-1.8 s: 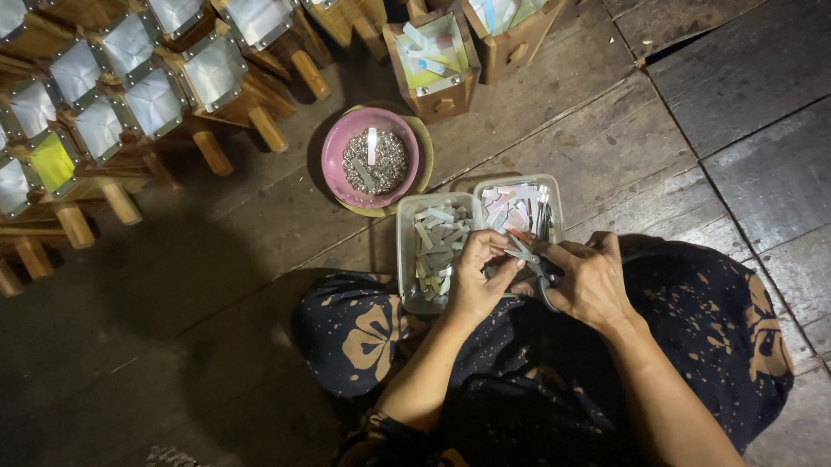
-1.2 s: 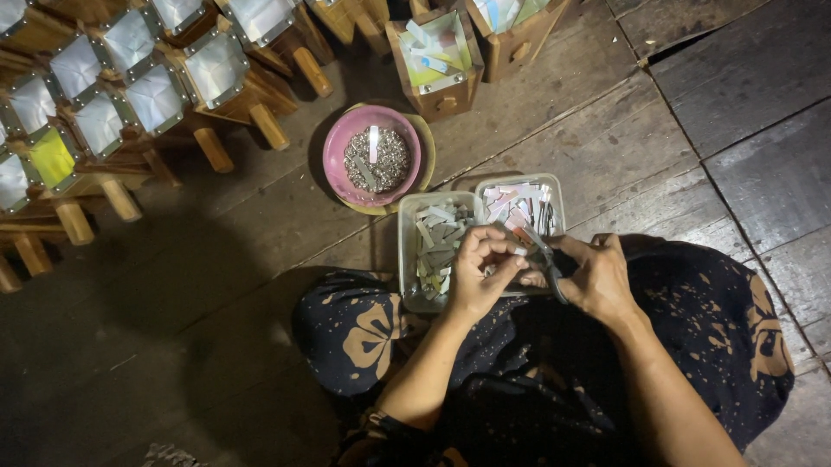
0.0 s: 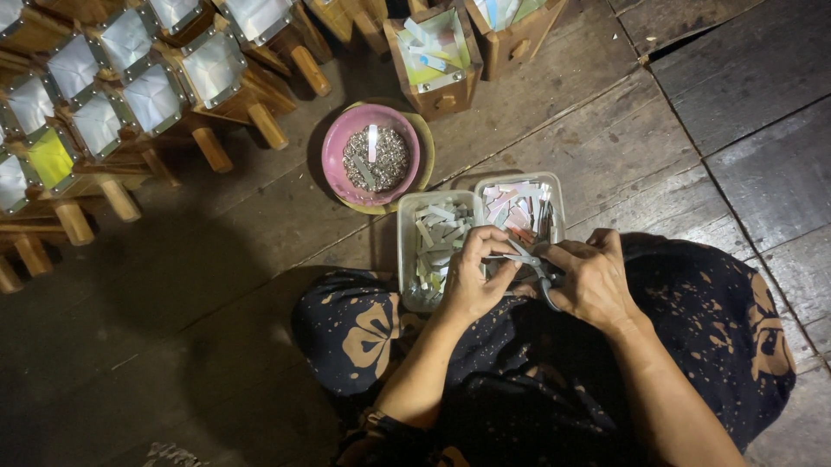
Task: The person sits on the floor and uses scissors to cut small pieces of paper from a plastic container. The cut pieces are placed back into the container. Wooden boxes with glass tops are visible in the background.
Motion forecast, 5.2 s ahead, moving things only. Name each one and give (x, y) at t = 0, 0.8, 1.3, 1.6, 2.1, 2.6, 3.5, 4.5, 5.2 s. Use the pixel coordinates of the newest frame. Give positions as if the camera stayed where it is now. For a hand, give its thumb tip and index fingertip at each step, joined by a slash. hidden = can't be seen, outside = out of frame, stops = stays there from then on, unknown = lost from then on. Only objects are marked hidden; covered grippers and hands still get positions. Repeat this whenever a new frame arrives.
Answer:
metal scissors: (535, 263) (535, 263) (559, 247) (558, 249) (554, 246) (569, 242) (539, 262) (539, 261) (547, 254)
left hand: (519, 261)/(508, 238) (517, 262)/(507, 239) (467, 233)/(472, 227) (518, 251)/(519, 243) (516, 247)/(519, 246) (520, 251)/(536, 233) (521, 252)/(512, 227) (529, 257)/(514, 238) (525, 252)/(510, 229)
right hand: (541, 289)/(536, 257) (539, 289)/(546, 274) (558, 276)/(563, 237) (554, 274)/(563, 235) (540, 272)/(553, 238) (552, 266)/(571, 227) (526, 284)/(544, 254) (531, 281)/(541, 254) (530, 291)/(546, 254)

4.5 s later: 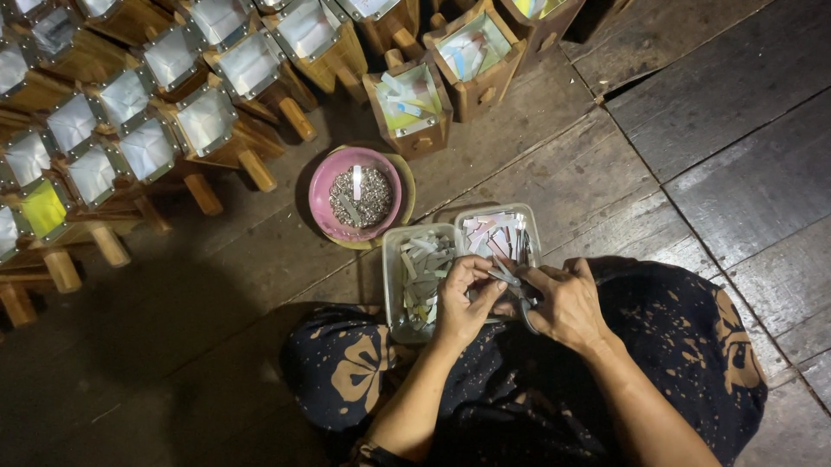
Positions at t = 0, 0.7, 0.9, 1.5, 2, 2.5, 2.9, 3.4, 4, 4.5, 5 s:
left hand: (507, 283)/(492, 265) (502, 278)/(488, 257) (501, 278)/(487, 258) (500, 283)/(489, 264) (500, 283)/(489, 265) (490, 275)/(478, 265) (488, 271)/(479, 263) (496, 279)/(485, 257) (505, 285)/(489, 262) stops

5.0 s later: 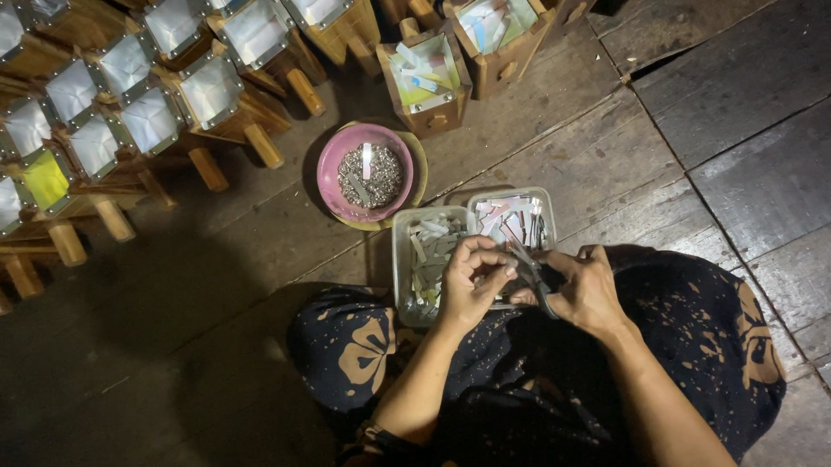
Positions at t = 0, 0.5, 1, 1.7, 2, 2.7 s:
metal scissors: (532, 270) (527, 274) (527, 275) (531, 273) (541, 259) (514, 263)
left hand: (516, 269)/(496, 243) (512, 272)/(500, 249) (510, 272)/(499, 251) (513, 269)/(499, 251) (467, 245)/(471, 243) (482, 260)/(481, 249)
right hand: (528, 301)/(537, 270) (520, 302)/(532, 271) (538, 301)/(531, 269) (539, 296)/(534, 270) (547, 285)/(545, 252) (507, 272)/(512, 254)

